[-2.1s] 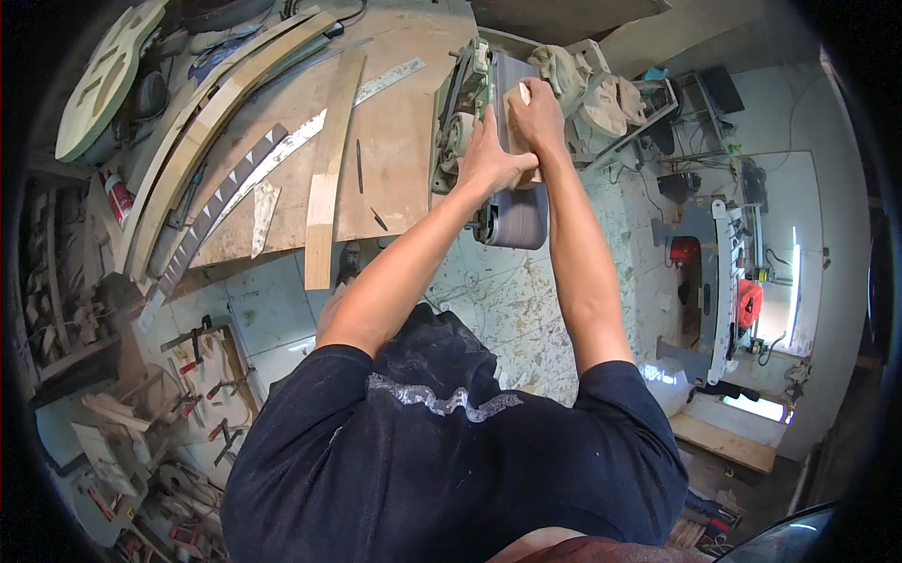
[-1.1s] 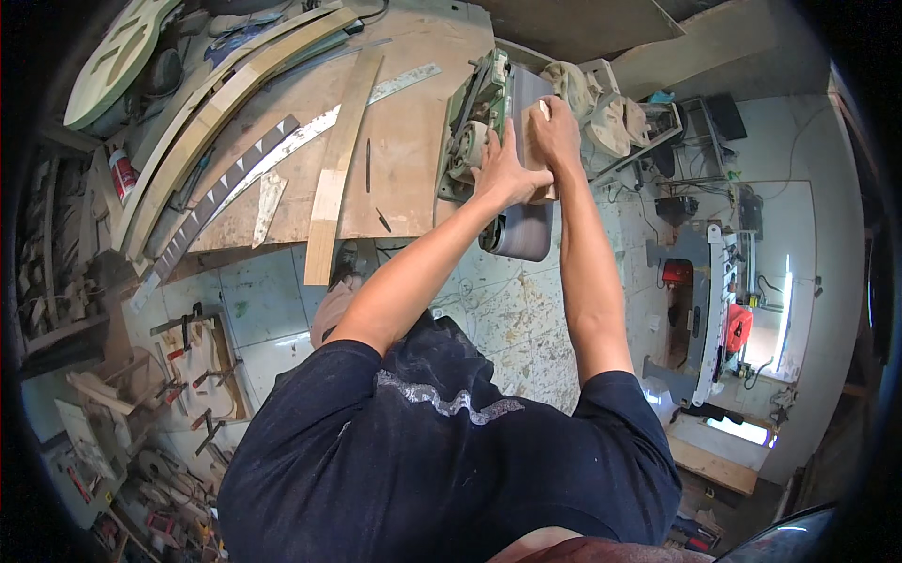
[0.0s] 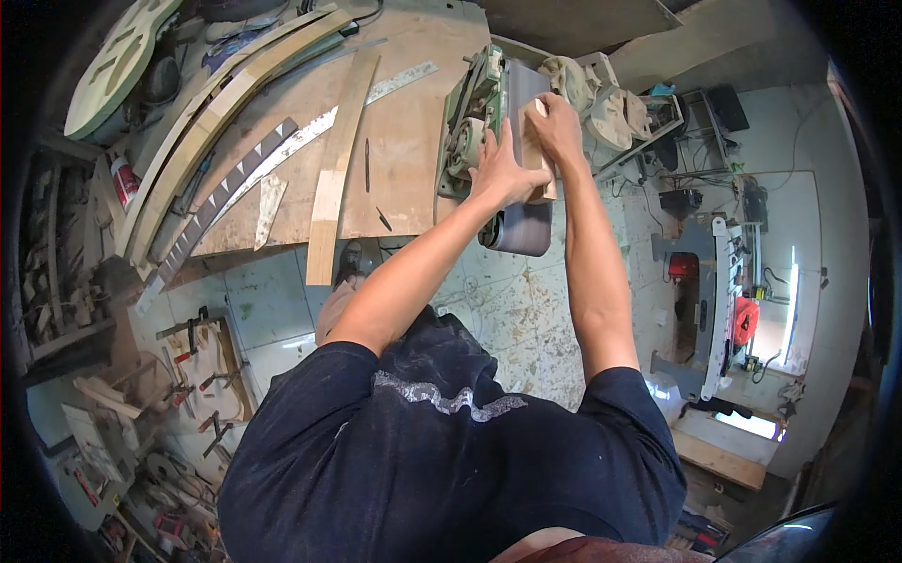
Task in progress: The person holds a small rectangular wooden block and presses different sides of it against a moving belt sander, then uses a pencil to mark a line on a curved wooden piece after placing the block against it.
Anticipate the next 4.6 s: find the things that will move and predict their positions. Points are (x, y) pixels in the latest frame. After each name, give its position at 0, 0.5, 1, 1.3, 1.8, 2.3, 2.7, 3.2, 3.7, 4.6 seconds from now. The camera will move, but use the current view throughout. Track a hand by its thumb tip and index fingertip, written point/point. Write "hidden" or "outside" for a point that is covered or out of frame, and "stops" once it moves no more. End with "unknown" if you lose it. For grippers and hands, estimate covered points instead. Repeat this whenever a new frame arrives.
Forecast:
small rectangular wooden block: (534, 151) (534, 153) (535, 156) (534, 153) (536, 158) (516, 143) (514, 143) (517, 144) (520, 150) (526, 157)
left hand: (545, 181)/(500, 117) (544, 184)/(498, 121) (542, 185)/(495, 124) (541, 181)/(494, 121) (540, 184)/(492, 126) (523, 167)/(492, 113) (523, 168)/(492, 117) (527, 168)/(499, 118) (528, 168)/(489, 114) (531, 176)/(493, 113)
right hand: (530, 107)/(537, 101) (528, 110)/(538, 102) (529, 114)/(539, 104) (528, 111)/(537, 101) (530, 116)/(539, 104) (518, 103)/(522, 97) (515, 104)/(519, 97) (516, 104)/(520, 95) (520, 107)/(524, 94) (524, 114)/(527, 107)

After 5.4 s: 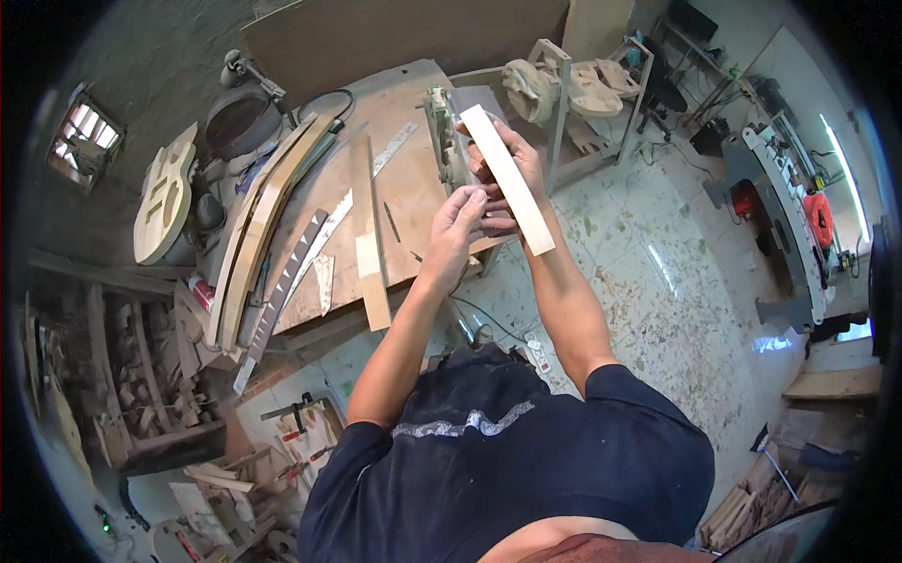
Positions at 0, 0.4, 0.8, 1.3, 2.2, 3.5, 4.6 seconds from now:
small rectangular wooden block: (510, 179) (406, 241) (364, 285) (411, 263) (500, 157) (501, 144) (503, 146)
left hand: (479, 193)/(497, 191) (399, 267)/(401, 231) (365, 317)/(364, 267) (334, 210)/(376, 246) (503, 155)/(484, 148) (511, 152)/(463, 148) (511, 154)/(468, 147)
right hand: (500, 123)/(467, 123) (390, 175)/(363, 181) (346, 223)/(325, 217) (393, 199)/(371, 193) (472, 110)/(476, 113) (472, 102)/(477, 105) (474, 103)/(476, 103)

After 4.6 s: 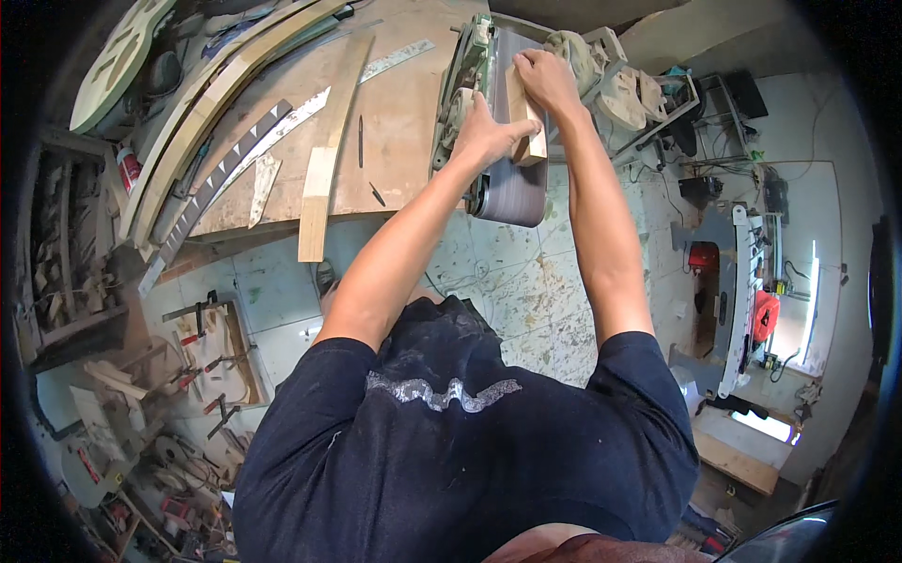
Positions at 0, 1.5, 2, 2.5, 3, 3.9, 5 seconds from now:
small rectangular wooden block: (526, 114) (526, 115) (486, 147) (332, 204) (332, 230) (469, 142) (514, 130)
left hand: (533, 129)/(484, 96) (527, 129)/(481, 95) (442, 117)/(452, 121) (273, 202)/(322, 199) (306, 238)/(323, 222) (434, 133)/(461, 137) (503, 107)/(479, 96)
right hand: (519, 55)/(519, 56) (517, 71)/(527, 63) (469, 90)/(453, 75) (314, 148)/(296, 143) (329, 167)/(311, 157) (466, 79)/(454, 82) (526, 84)/(533, 75)

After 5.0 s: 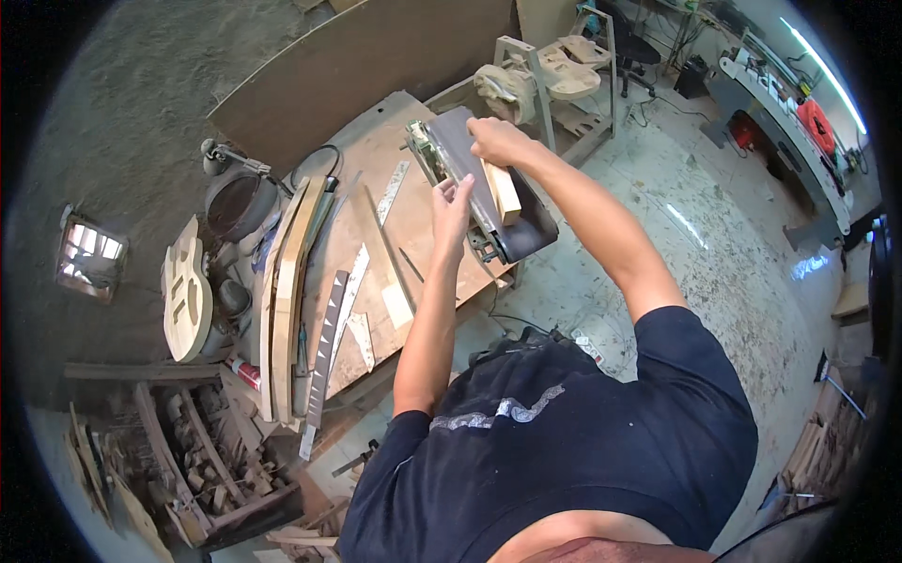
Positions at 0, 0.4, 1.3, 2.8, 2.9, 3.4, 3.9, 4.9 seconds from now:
small rectangular wooden block: (498, 182) (484, 179) (489, 178) (495, 175) (493, 179) (408, 300) (373, 360) (413, 361)
left hand: (468, 178)/(454, 180) (496, 176)/(466, 163) (498, 171)/(447, 170) (505, 174)/(452, 174) (509, 174)/(456, 173) (403, 299)/(399, 284) (329, 373)/(331, 365) (415, 356)/(416, 354)
right hand: (474, 145)/(474, 133) (465, 143)/(466, 138) (463, 140)/(462, 136) (468, 143)/(466, 139) (471, 145)/(468, 141) (383, 274)/(375, 252) (385, 333)/(385, 334) (435, 351)/(438, 344)

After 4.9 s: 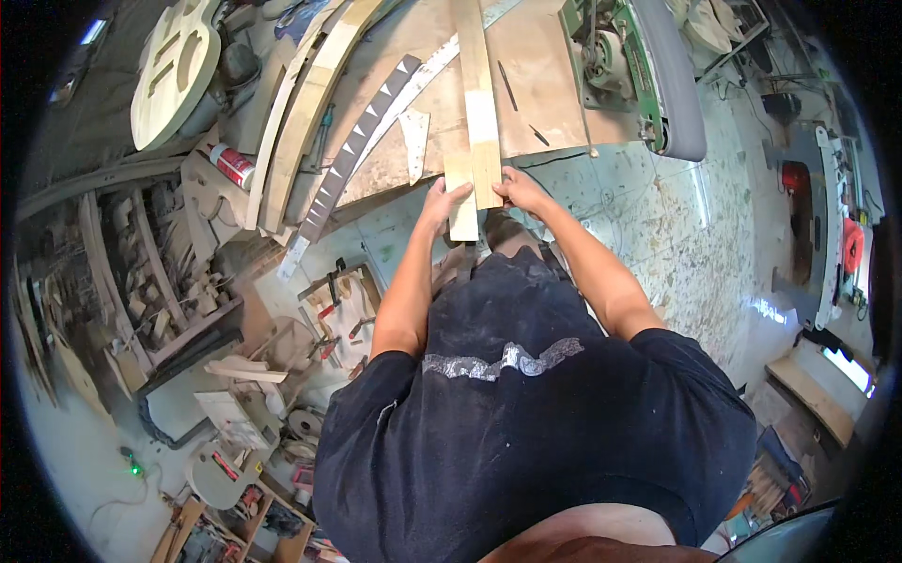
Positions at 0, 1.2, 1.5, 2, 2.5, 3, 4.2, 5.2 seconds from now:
small rectangular wooden block: (459, 186) (473, 181) (473, 179) (477, 179) (474, 177) (474, 176) (480, 174) (488, 161)
long curved wooden guitar neck blank: (479, 93) (492, 78) (493, 76) (496, 78) (494, 78) (493, 76) (500, 76) (505, 68)
left hand: (468, 181)/(463, 179) (490, 175)/(486, 159) (491, 174)/(487, 158) (501, 167)/(495, 156) (499, 171)/(491, 147) (499, 168)/(493, 146) (504, 169)/(501, 150) (471, 116)/(502, 126)
right hand: (490, 184)/(490, 178) (511, 167)/(509, 172) (512, 166)/(513, 174) (516, 166)/(512, 171) (514, 165)/(507, 167) (514, 163)/(509, 167) (522, 160)/(526, 173) (527, 149)/(535, 165)

